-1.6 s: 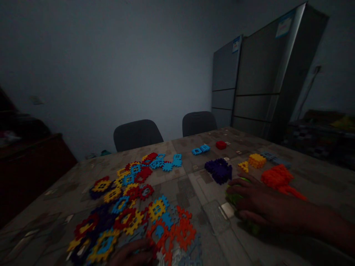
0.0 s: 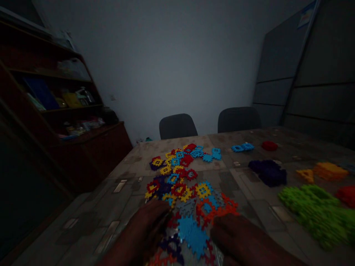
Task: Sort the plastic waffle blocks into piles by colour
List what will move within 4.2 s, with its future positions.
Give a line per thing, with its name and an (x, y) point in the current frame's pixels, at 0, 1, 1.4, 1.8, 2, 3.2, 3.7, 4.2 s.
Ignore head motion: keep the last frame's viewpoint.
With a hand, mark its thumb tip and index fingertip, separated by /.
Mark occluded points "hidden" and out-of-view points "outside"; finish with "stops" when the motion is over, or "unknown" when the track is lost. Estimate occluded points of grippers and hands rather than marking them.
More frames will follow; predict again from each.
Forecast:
light blue solid square block: (188, 228) (211, 219) (218, 216) (210, 256) outside (207, 259) (203, 255) (198, 251)
light blue solid square block: (197, 243) (194, 250) (194, 258) outside hidden hidden hidden hidden
light blue waffle block: (210, 205) (210, 205) (210, 205) (210, 205) (210, 205) (210, 205) (201, 191) (213, 200)
left hand: (169, 215)/(174, 218) (188, 258)/(200, 225) unknown

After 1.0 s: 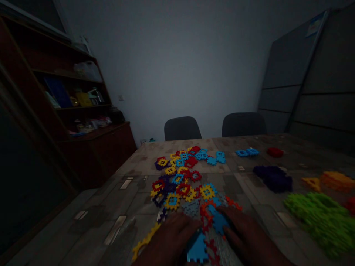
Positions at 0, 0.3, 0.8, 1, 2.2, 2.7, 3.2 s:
light blue solid square block: (215, 220) (222, 218) (214, 255) (203, 265) (211, 259) (207, 255) (202, 250)
light blue solid square block: (197, 249) (198, 257) outside hidden hidden hidden hidden
light blue waffle block: (213, 204) (213, 204) (213, 204) (213, 204) (213, 204) (206, 193) (217, 201)

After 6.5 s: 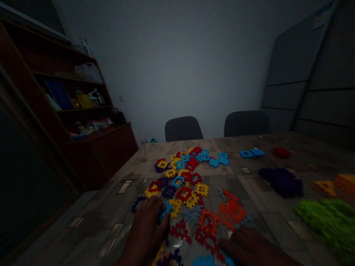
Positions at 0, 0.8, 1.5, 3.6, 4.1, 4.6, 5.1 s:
light blue solid square block: (204, 262) outside outside hidden hidden hidden outside
light blue waffle block: (227, 260) (255, 228) outside hidden hidden (241, 260) outside
light blue waffle block: (165, 212) outside hidden hidden hidden hidden hidden
light blue waffle block: (214, 163) (214, 163) (214, 163) (214, 163) (218, 162) (214, 171) (210, 192)
left hand: (165, 214)/(166, 213) outside/(245, 259) outside/(210, 251) (193, 189)/(195, 190) (217, 170)/(217, 163) (214, 175)/(214, 168) (211, 204)/(212, 186)
right hand: (233, 260)/(218, 244) (272, 243)/(241, 202) outside/(227, 228) unknown

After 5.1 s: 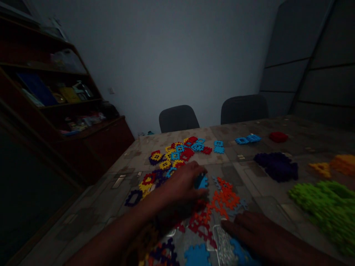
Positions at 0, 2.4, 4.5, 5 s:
light blue solid square block: (197, 256) (200, 214) (245, 148) (248, 147)
light blue waffle block: (242, 253) (263, 215) (248, 141) (250, 139)
left hand: (204, 194)/(206, 175) (193, 226)/(202, 191) (242, 152)/(239, 146) (243, 151)/(240, 146)
right hand: (246, 246)/(219, 225) (287, 226)/(243, 184) (247, 141)/(242, 136) (248, 138)/(243, 133)

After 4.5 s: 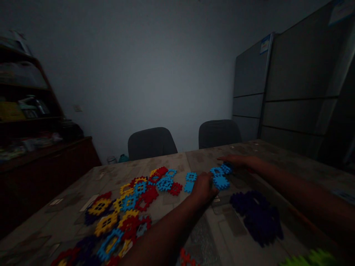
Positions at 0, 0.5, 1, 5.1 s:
left hand: (219, 188)/(216, 178) (219, 187)/(216, 180) (224, 191)/(220, 184) unknown
right hand: (224, 170)/(219, 164) (224, 167)/(219, 161) (223, 174)/(222, 170) (185, 212)/(177, 205)

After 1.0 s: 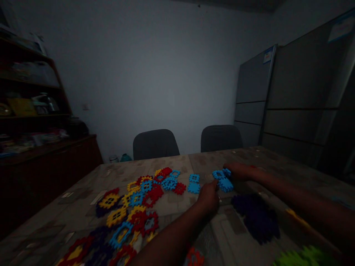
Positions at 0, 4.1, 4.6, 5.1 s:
right hand: (224, 178)/(223, 174) (191, 208)/(183, 202) outside unknown

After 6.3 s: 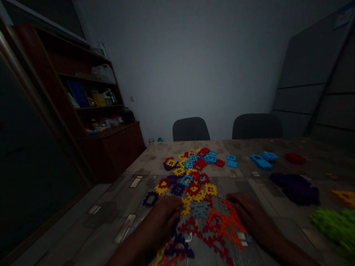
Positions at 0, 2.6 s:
orange square waffle block: (215, 221) outside
left hand: (176, 213)/(183, 211) outside/(223, 250)
right hand: (234, 202)/(225, 199) (244, 224)/(238, 197)

